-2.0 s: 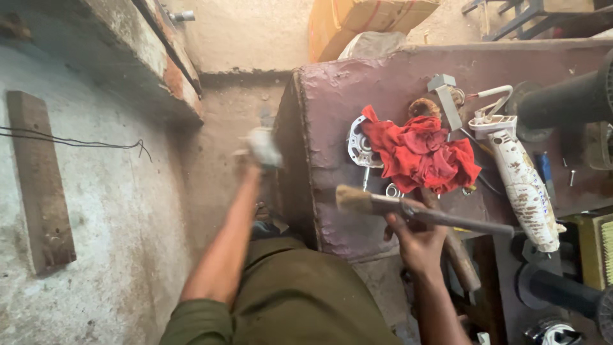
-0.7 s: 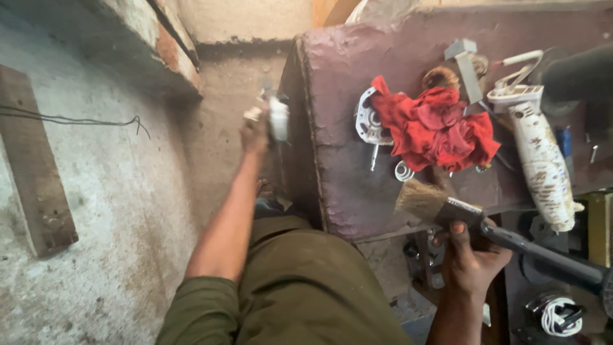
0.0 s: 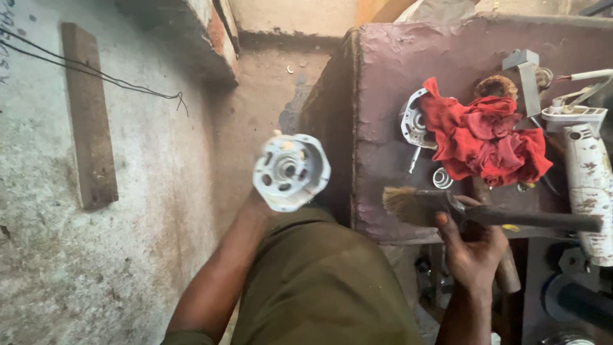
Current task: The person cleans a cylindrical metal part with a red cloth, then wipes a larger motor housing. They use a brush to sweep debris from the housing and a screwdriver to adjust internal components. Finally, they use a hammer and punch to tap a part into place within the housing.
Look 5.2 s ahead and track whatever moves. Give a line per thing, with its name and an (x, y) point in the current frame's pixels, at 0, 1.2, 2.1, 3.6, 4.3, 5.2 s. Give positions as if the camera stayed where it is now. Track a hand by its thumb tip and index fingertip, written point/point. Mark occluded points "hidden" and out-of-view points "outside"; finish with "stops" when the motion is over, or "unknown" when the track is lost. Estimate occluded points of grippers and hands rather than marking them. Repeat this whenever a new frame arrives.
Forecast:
silver motor end cover with oval vents: (291, 172) (286, 177) (374, 212) (365, 192) (363, 198) (358, 201)
cream plastic gearbox: hidden (257, 158) (367, 218) (380, 226) (377, 233) (374, 234)
black-handled paintbrush: (474, 212) (580, 165) (550, 176) stops
small yellow screwdriver: hidden hidden hidden (551, 231) (414, 251) (409, 248)
left hand: (278, 144)/(301, 142) (267, 163)/(285, 159) (332, 170)/(344, 168) (345, 185)/(374, 152) (347, 201)/(372, 159) (353, 212)/(369, 164)
right hand: (441, 213)/(456, 197) (596, 178)/outside (414, 232)/(401, 194) (553, 247)/(558, 234) (420, 265)/(428, 239) (408, 264)/(418, 240)

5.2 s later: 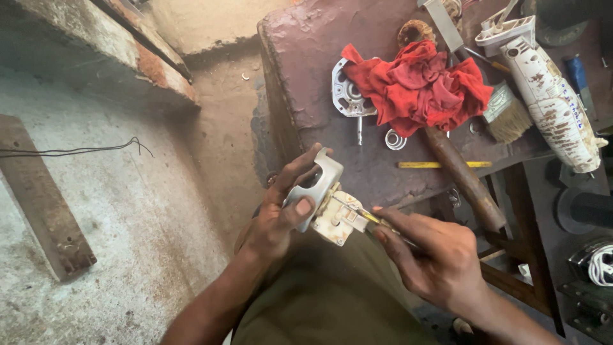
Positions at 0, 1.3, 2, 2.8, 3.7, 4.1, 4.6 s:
silver motor end cover with oval vents: (314, 190) (318, 180) (315, 183) (317, 186) (336, 199) (332, 197) (335, 193)
cream plastic gearbox: (339, 217) (340, 200) (335, 204) (339, 209) (354, 227) (351, 224) (350, 222)
small yellow screwdriver: (375, 219) (386, 206) (370, 209) (375, 211) (372, 189) (365, 195) (366, 189)
left hand: (309, 203)/(317, 150) (310, 192)/(315, 144) (290, 187)/(314, 147) (295, 194)/(316, 149) (347, 228)/(342, 166) (342, 223)/(337, 165) (337, 211)/(339, 162)
right hand: (381, 235)/(381, 209) (381, 209)/(381, 196) (370, 217)/(374, 200) (378, 220)/(381, 200) (354, 211)/(353, 201) (347, 212)/(350, 209) (347, 212)/(352, 205)

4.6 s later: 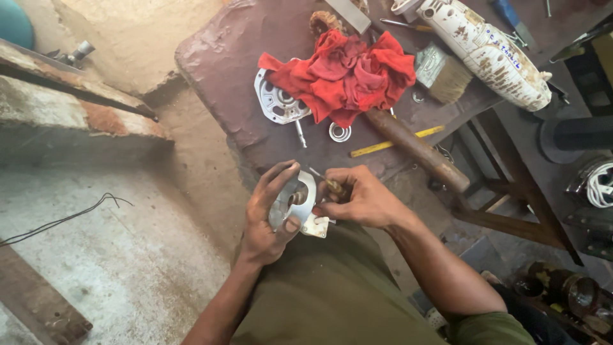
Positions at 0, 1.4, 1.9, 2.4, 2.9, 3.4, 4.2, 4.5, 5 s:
silver motor end cover with oval vents: (295, 201) (295, 197) (258, 195) (249, 188) (275, 176) (268, 184) (270, 190) stops
cream plastic gearbox: (316, 225) (313, 219) (284, 209) (267, 208) (281, 199) (279, 204) (288, 207) (289, 199) (290, 205)
small yellow screwdriver: (330, 185) (328, 183) (521, 45) (558, 7) (357, 188) (338, 193) (323, 197) stops
left hand: (298, 219)/(293, 168) (278, 207)/(289, 164) (232, 201)/(253, 165) (202, 184)/(250, 156) (224, 165)/(281, 142) (211, 176)/(267, 146) (222, 180)/(272, 155) (229, 174)/(277, 156) (225, 181)/(273, 158)
right hand: (318, 213)/(322, 205) (319, 208)/(324, 204) (484, 60)/(495, 46) (533, 10)/outside (375, 200)/(369, 172) (343, 206)/(339, 185) (330, 209)/(346, 203) (333, 215)/(335, 199) (340, 216)/(337, 199)

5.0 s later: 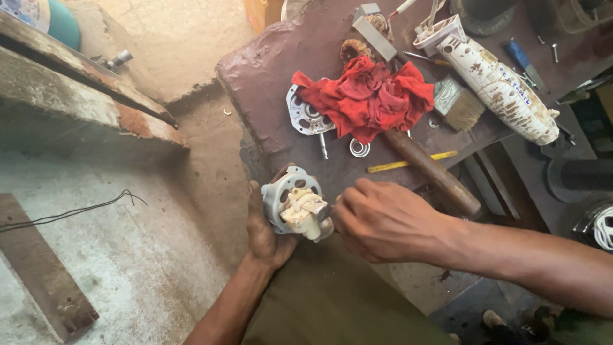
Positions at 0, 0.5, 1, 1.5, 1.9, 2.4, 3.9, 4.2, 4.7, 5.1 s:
silver motor end cover with oval vents: (289, 196) (289, 197) (289, 198) (289, 198) (289, 198) (288, 198) (294, 200) (292, 199) (272, 199) (269, 192)
cream plastic gearbox: (306, 213) (307, 215) (307, 216) (307, 215) (309, 215) (306, 215) (296, 217) (296, 216) (267, 218) (265, 207)
small yellow screwdriver: (336, 206) (338, 211) (346, 211) (346, 209) (347, 209) (341, 208) (329, 217) (337, 221) (569, 59) (533, 59)
left hand: (248, 184)/(293, 167) (247, 187)/(291, 168) (246, 190)/(291, 168) (246, 189)/(290, 168) (245, 190)/(290, 167) (242, 186)/(292, 169) (249, 180)/(306, 169) (248, 182)/(304, 171) (231, 188)/(278, 173) (230, 169)/(277, 159)
right hand: (353, 228)/(351, 211) (354, 233)/(353, 216) (345, 229)/(355, 213) (352, 227)/(359, 211) (356, 228)/(359, 211) (354, 227)/(357, 209) (334, 224)/(322, 202) (333, 218)/(325, 200) (539, 59)/(546, 64) (516, 63)/(530, 64)

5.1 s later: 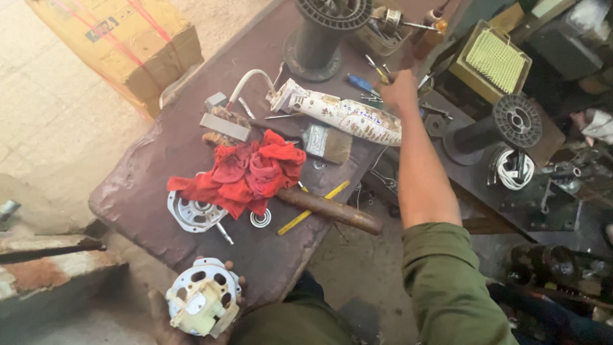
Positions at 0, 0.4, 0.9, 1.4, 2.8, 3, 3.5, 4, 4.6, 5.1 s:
silver motor end cover with oval vents: (203, 290) (203, 289) (218, 283) (213, 288) (195, 295) (189, 299) (192, 288) (198, 292) (151, 311) (87, 337)
cream plastic gearbox: (204, 309) (201, 301) (237, 276) (240, 278) (393, 69) (383, 68) (381, 69) (375, 74) stops
small yellow screwdriver: (381, 74) (394, 63) (260, 307) (286, 248) (414, 49) (396, 46) (369, 72) (330, 91) hidden hidden
red cloth: (244, 173) (244, 173) (244, 173) (244, 173) (244, 173) (244, 173) (244, 173) (234, 176) (160, 297) (226, 229)
left hand: (150, 290)/(200, 253) (149, 296)/(203, 256) (177, 272)/(231, 248) (175, 287)/(215, 247) (144, 305)/(189, 262) (134, 311)/(180, 268) (136, 301)/(184, 258) (152, 306)/(195, 258) (138, 289)/(178, 236) outside/(98, 285)
right hand: (371, 81)/(382, 78) (384, 75)/(398, 60) (294, 300)/(277, 285) (277, 269)/(283, 240) (382, 72)/(411, 54) (371, 74)/(396, 57) (372, 88)/(379, 77) (277, 170)/(270, 156) (207, 304)/(172, 276) (273, 213)/(271, 186)

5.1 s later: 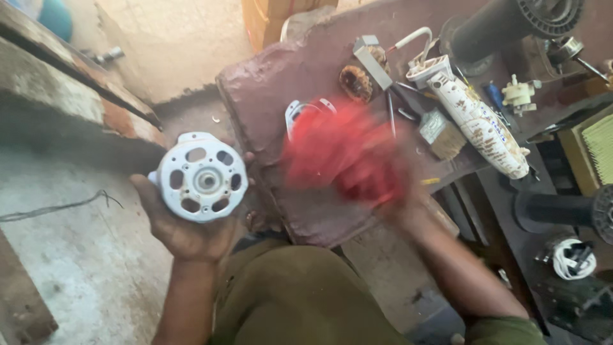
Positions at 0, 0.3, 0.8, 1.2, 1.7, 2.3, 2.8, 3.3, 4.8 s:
silver motor end cover with oval vents: (202, 178) (271, 204) (311, 213) (310, 212) (304, 212) (304, 212) (304, 212) (306, 210) (310, 203)
red cloth: (343, 155) (477, 66) stops
conical metal spring: (351, 167) (351, 167) (351, 167) (350, 167) (313, 126) (311, 132) stops
small metal retaining ring: (420, 149) (420, 149) (420, 149) (420, 149) (420, 149) (363, 139) (319, 131) (311, 133) (311, 133)
left hand: (142, 184)/(206, 145) (263, 207)/(274, 169) (306, 204)/(296, 185) (302, 200)/(287, 181) (289, 164)/(272, 150) (265, 188)/(257, 180) (279, 201)/(272, 195) (309, 237)/(297, 186) (261, 202)/(254, 181)
right hand: (373, 167)/(385, 142) (473, 97)/(543, 57) (415, 162)/(417, 154) (345, 180)/(350, 152) (301, 142)/(313, 115) (410, 154)/(423, 154) (331, 132)/(334, 130) (384, 158)/(387, 150) (393, 200)/(407, 167)

